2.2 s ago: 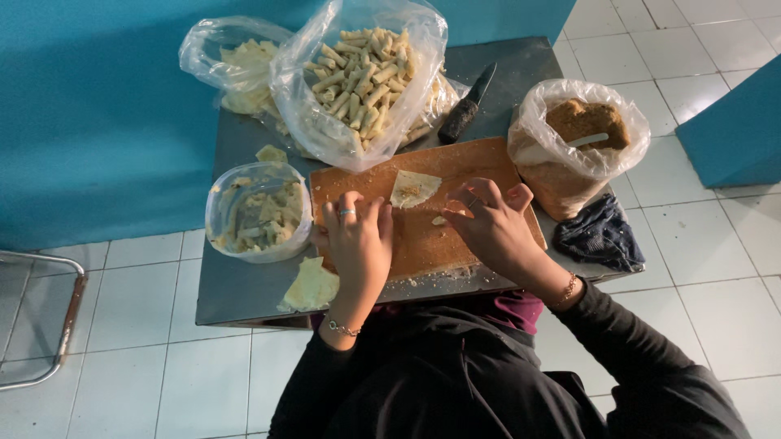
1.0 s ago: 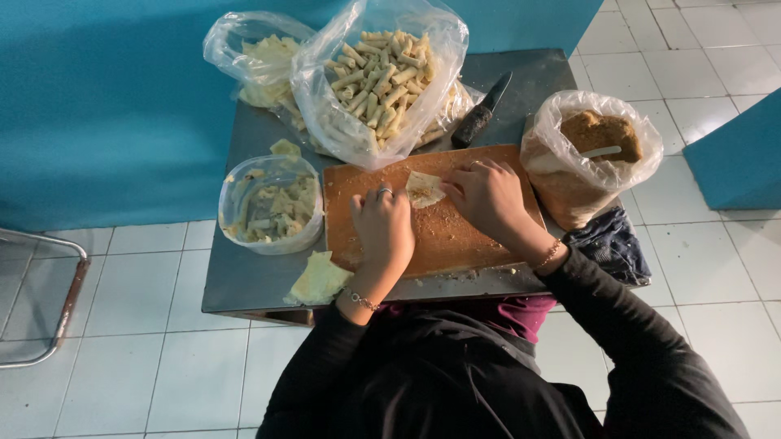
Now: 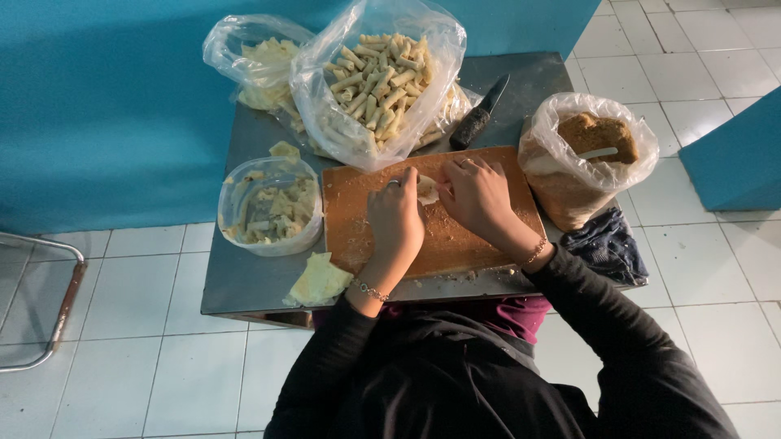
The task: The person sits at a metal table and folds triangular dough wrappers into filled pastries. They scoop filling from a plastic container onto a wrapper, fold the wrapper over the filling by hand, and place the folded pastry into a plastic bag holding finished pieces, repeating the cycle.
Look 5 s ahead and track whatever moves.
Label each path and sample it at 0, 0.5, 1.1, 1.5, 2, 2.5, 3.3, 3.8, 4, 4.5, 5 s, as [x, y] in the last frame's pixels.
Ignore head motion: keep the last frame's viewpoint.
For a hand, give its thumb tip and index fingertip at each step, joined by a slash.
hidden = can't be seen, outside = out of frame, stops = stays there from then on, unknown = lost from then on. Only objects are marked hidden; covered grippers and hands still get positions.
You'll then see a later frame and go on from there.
dough wrapper with brown filling: [426, 189] [449, 231] [446, 235] [445, 234] [443, 228] [439, 226] [440, 225] [439, 226] [438, 223] [438, 222] [437, 217]
left hand: [408, 195]/[413, 174] [429, 236]/[434, 219] [443, 250]/[446, 222] [443, 249]/[442, 238] [447, 252]/[442, 242] [443, 242]/[435, 227] [441, 244]/[436, 234] [436, 242]/[435, 225] [435, 242]/[433, 230] [427, 240]/[427, 224] [426, 232]/[425, 229]
right hand: [439, 187]/[447, 181] [467, 230]/[473, 223] [462, 247]/[467, 214] [464, 247]/[458, 213] [465, 258]/[451, 217] [451, 240]/[451, 231] [454, 241]/[450, 235] [455, 235]/[446, 225] [448, 239]/[444, 226] [449, 236]/[439, 221] [454, 228]/[439, 217]

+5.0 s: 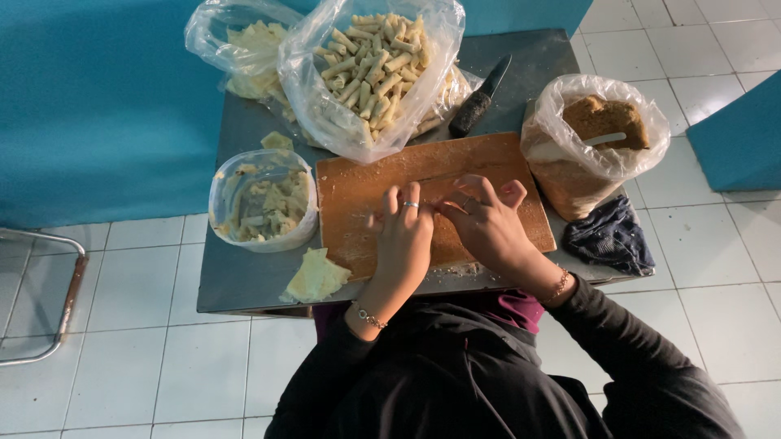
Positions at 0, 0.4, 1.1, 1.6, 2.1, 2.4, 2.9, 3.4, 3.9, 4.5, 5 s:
dough wrapper with brown filling: [436, 209] [435, 206] [375, 71] hidden hidden hidden hidden hidden hidden hidden hidden
small rolled pastry: hidden hidden hidden hidden [350, 58] [279, 192] [235, 221] [268, 215] [320, 215] [324, 216] [331, 218]
left hand: [425, 223]/[424, 220] [430, 223]/[423, 208] [356, 220]/[353, 204] [294, 202]/[293, 185] [292, 203]/[291, 185] [292, 205]/[285, 195] [243, 228]/[229, 220] [272, 223]/[257, 212] [318, 224]/[313, 211] [323, 228]/[316, 214] [331, 228]/[324, 214]
right hand: [454, 219]/[438, 208] [448, 219]/[436, 200] [368, 78]/[350, 61] [356, 56]/[343, 60] [353, 50]/[335, 33] [302, 198]/[282, 160] [315, 206]/[287, 196] [345, 198]/[306, 180] [374, 228]/[363, 203] [379, 214]/[351, 202] [383, 229]/[354, 227]

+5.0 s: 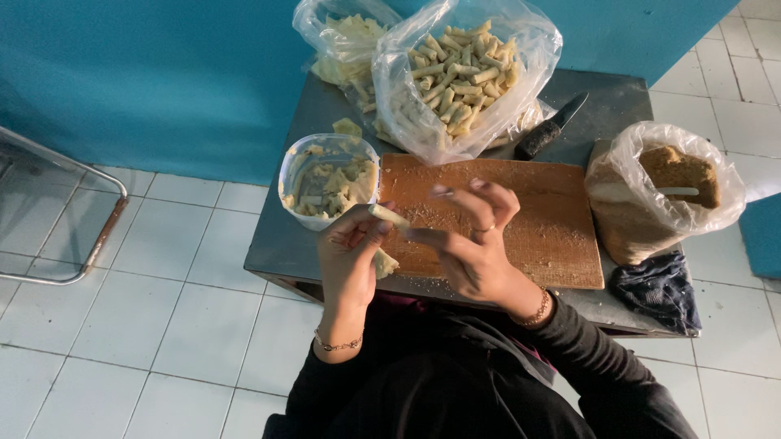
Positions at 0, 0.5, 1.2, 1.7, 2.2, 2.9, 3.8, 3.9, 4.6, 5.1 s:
small rolled pastry: [389, 217] [390, 224] [399, 230] [410, 229] hidden hidden hidden hidden hidden hidden
stack of triangular dough wrappers: [383, 263] [383, 263] [383, 263] [383, 263] [383, 263] [371, 269] [589, 256] [587, 260] [528, 279] [521, 282]
left hand: [387, 227]/[384, 212] [395, 235]/[391, 224] [397, 241]/[396, 225] [410, 236]/[408, 225] [441, 140]/[472, 84] [348, 266]/[347, 278] [521, 287]/[527, 255] [508, 280]/[490, 236] [486, 267]/[486, 245] [480, 264]/[478, 242]
right hand: [440, 238]/[417, 230] [429, 256]/[444, 246] [447, 262]/[451, 264] [460, 252]/[467, 257] [589, 275]/[627, 262] [474, 291]/[469, 277] [572, 256]/[582, 222] [570, 263]/[578, 228] [519, 277]/[529, 256] [561, 272]/[553, 257]

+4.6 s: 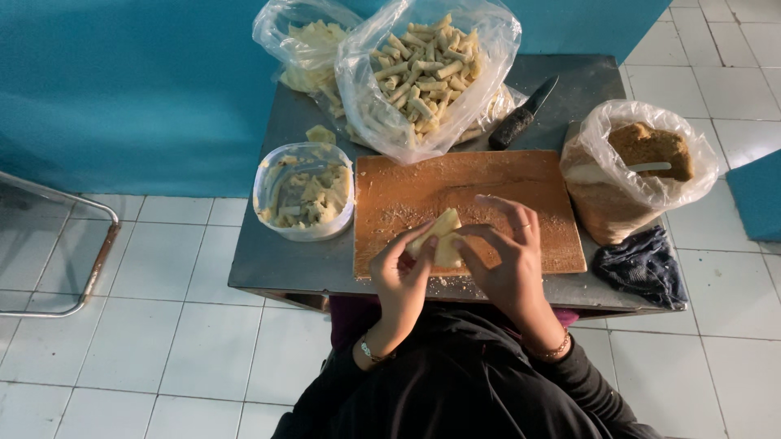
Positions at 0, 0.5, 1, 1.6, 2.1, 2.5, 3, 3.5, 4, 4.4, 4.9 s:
stack of triangular dough wrappers: [438, 239] [437, 244] [445, 242] [439, 241] [430, 243] [428, 238] [412, 225] [421, 221] [424, 226] [423, 230] [430, 245]
thin triangular dough wrapper: hidden [485, 244] [518, 244] [529, 237] stops
thin triangular dough wrapper: hidden hidden hidden hidden [459, 234] [492, 220] [460, 227] stops
left hand: [434, 241]/[431, 222] [428, 239]/[425, 220] [418, 244]/[428, 222] [447, 262]/[433, 219] [432, 254]/[421, 224] [418, 253]/[406, 226] [390, 239]/[387, 211] [414, 244]/[411, 210] [417, 251]/[418, 236] [422, 254]/[412, 253] [433, 266]/[424, 267]
right hand: [458, 246]/[463, 227] [500, 240]/[494, 228] [506, 249]/[514, 229] [457, 261]/[454, 250] [487, 226]/[479, 229] [524, 216]/[514, 215] [457, 263]/[466, 244] [422, 249]/[432, 226] [422, 249]/[434, 231] [437, 254]/[434, 237] [442, 263]/[444, 251]

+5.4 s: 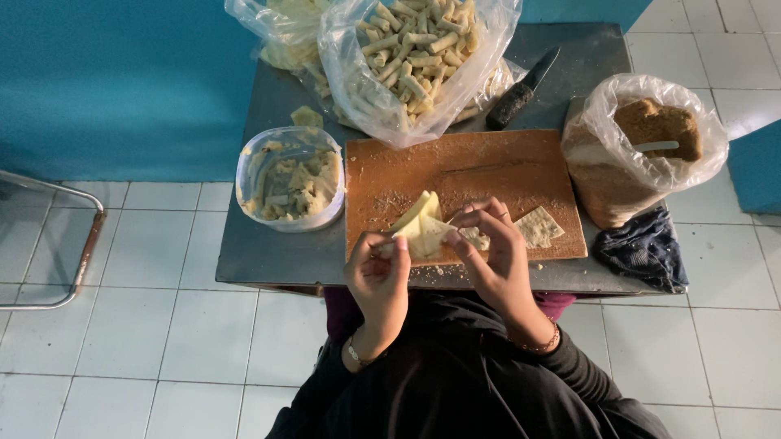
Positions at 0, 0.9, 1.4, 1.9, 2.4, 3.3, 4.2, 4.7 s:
stack of triangular dough wrappers: [415, 222] [429, 241] [417, 239] [424, 231] [417, 230] [412, 259] [447, 290] [447, 290]
thin triangular dough wrapper: [433, 235] [474, 223] [539, 177] [532, 232] stops
thin triangular dough wrapper: hidden hidden hidden hidden [442, 243] [457, 218] [473, 280] [473, 280]
left hand: [405, 242]/[401, 249] [405, 252]/[399, 257] [396, 247]/[394, 251] [417, 252]/[420, 248] [403, 248]/[403, 248] [394, 263]/[388, 268] [364, 276]/[364, 271] [392, 267]/[332, 255]
right hand: [451, 243]/[453, 231] [497, 221]/[498, 226] [534, 179]/[539, 182] [428, 257]/[435, 237] [466, 231]/[460, 229] [439, 217]/[440, 208] [461, 226]/[465, 226] [391, 251]/[385, 230]

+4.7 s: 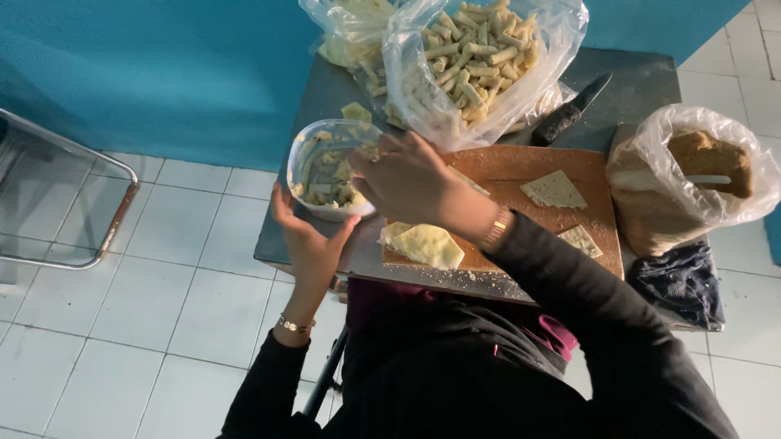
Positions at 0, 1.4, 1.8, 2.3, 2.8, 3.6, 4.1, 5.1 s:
left hand: [361, 216]/[274, 181] [463, 227]/[459, 193] [460, 218]/[456, 194] [456, 219]/[455, 194] [459, 225]/[460, 195] [505, 271]/[515, 245] [490, 251]/[490, 224] [528, 222]/[542, 203]
right hand: [356, 183]/[352, 154] [483, 181]/[480, 160] [484, 196]/[466, 173] [476, 200]/[454, 170] [546, 222]/[523, 179] [554, 256]/[519, 219] [497, 208]/[473, 171] [605, 196]/[591, 164]

